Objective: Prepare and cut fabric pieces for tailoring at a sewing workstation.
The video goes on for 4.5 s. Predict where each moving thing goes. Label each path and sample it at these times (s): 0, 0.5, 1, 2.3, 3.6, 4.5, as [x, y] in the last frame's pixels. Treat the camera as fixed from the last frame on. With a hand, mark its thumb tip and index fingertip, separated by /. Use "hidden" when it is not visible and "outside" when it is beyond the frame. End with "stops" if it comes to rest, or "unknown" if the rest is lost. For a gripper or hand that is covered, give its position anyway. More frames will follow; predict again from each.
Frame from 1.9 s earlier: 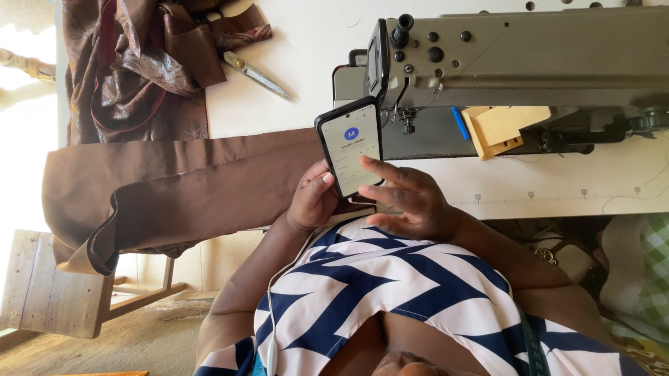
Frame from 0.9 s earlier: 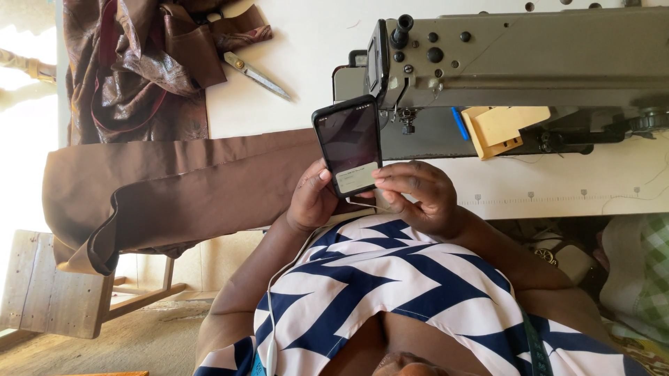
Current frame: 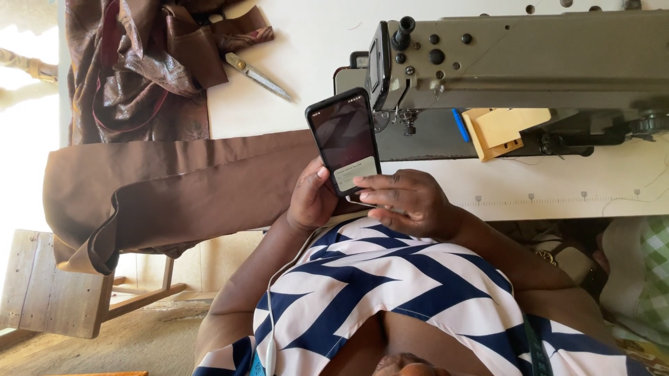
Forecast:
black smartphone: [345, 142] [345, 141] [340, 137] [341, 140] [347, 142] [496, 199]
left hand: [325, 167]/[339, 150] [324, 167]/[336, 151] [324, 168]/[334, 151] [320, 161]/[334, 146] [326, 166]/[346, 147] [345, 187]/[362, 173]
right hand: [370, 211]/[357, 198] [376, 203]/[365, 198] [373, 202]/[365, 199] [373, 203]/[371, 183] [395, 190]/[383, 166] [551, 173]/[521, 165]

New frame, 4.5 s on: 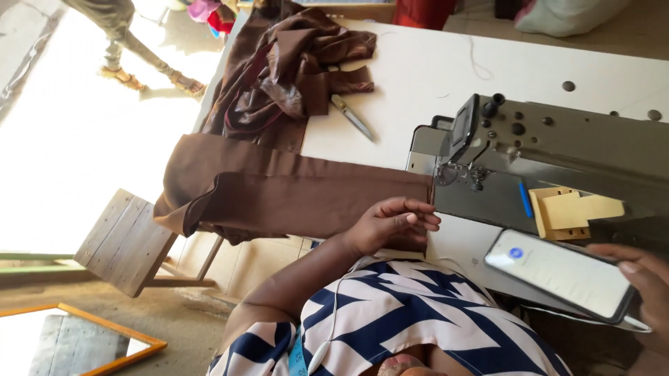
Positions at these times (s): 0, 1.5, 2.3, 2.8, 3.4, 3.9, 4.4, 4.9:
black smartphone: [557, 275] [570, 213] stops
long brown fabric piece: [287, 192] [286, 199] [296, 191] [299, 120] [283, 193] [299, 175] [298, 171] [309, 172]
left hand: [413, 218]/[430, 211] [207, 215]/[193, 199] [141, 181]/[149, 176] unknown
right hand: [622, 261]/[589, 247] [391, 216]/[390, 178] [472, 249]/[466, 236] [544, 114]/[552, 103] [451, 252]/[437, 248] [449, 185]/[447, 180] [443, 178]/[441, 172] [441, 195]/[442, 188]

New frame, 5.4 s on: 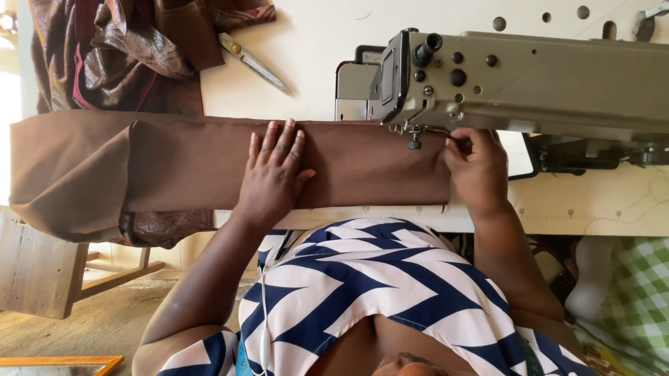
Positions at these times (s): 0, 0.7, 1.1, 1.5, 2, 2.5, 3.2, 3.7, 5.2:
long brown fabric piece: [225, 165] [264, 166] [276, 165] [230, 168] [230, 168] [230, 168] [230, 168] [230, 168] [255, 173]
left hand: [314, 171]/[301, 132] [272, 159]/[247, 124] [276, 155]/[254, 124] [302, 162]/[283, 127] [301, 161]/[281, 128] [301, 161]/[280, 127] [281, 180]/[279, 162] [279, 230]/[269, 218] [201, 175]/[177, 139]
right hand: [453, 139]/[456, 133] [435, 164]/[444, 134] [446, 164]/[454, 143] [535, 172]/[548, 156] [515, 162]/[538, 152] [433, 176]/[432, 153] [388, 176]/[405, 138] [380, 179]/[394, 136] [407, 182]/[412, 143]

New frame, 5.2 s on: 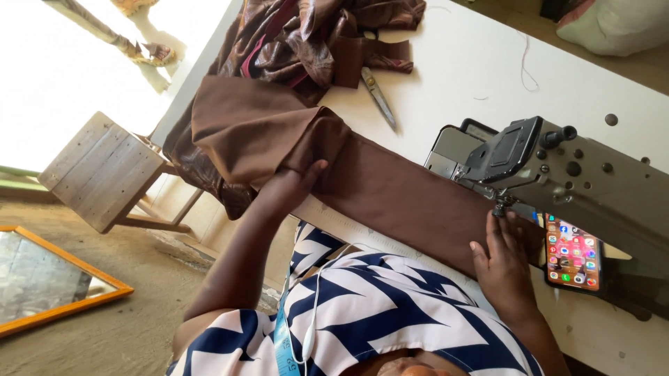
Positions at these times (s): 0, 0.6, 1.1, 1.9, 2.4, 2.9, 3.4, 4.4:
long brown fabric piece: [355, 175] [343, 171] [341, 170] [348, 174] [340, 171] stops
left hand: [323, 157]/[314, 123] [202, 102]/[206, 102] [161, 125]/[130, 105] [215, 106]/[190, 83] [318, 134]/[319, 123] [318, 131]/[321, 123] [314, 120]/[317, 123] [349, 156]/[348, 131]
right hand: [473, 244]/[492, 212] [465, 242]/[483, 213] [466, 245]/[483, 216] [466, 245]/[485, 216] [495, 223]/[502, 225] [505, 222]/[514, 225] [511, 222]/[514, 217] [475, 233]/[501, 208]

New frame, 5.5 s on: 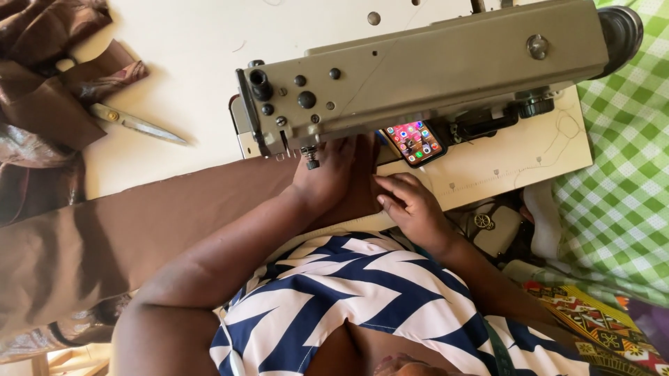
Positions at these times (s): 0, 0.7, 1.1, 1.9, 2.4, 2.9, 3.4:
long brown fabric piece: [157, 225] [177, 218] [178, 215] [152, 226] [162, 225] [156, 229] [151, 227]
left hand: [352, 155]/[358, 133] [354, 139]/[354, 127] [350, 143]/[338, 144] [365, 141]/[361, 128] [343, 132]/[346, 114] [363, 149]/[369, 143] [365, 153]/[370, 144]
right hand: [379, 198]/[376, 175] [396, 188]/[391, 163] [380, 162]/[374, 145] [363, 141]/[365, 140] [377, 144]/[371, 138] [375, 158]/[374, 151] [383, 152]/[385, 143]

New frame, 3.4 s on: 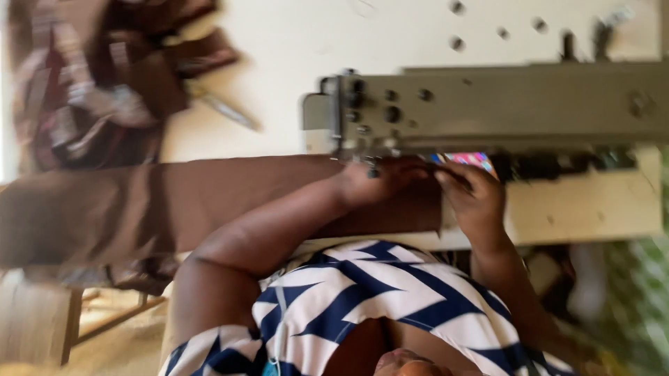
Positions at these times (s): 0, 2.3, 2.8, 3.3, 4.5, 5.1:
long brown fabric piece: [214, 198] [210, 221] stops
yellow marking pen: hidden hidden hidden [463, 204] [395, 201] [414, 210]
left hand: [422, 171]/[428, 163] [281, 219]/[268, 194] [277, 233]/[277, 220] [263, 218]/[255, 193] [198, 201]/[177, 174] outside/[241, 375]

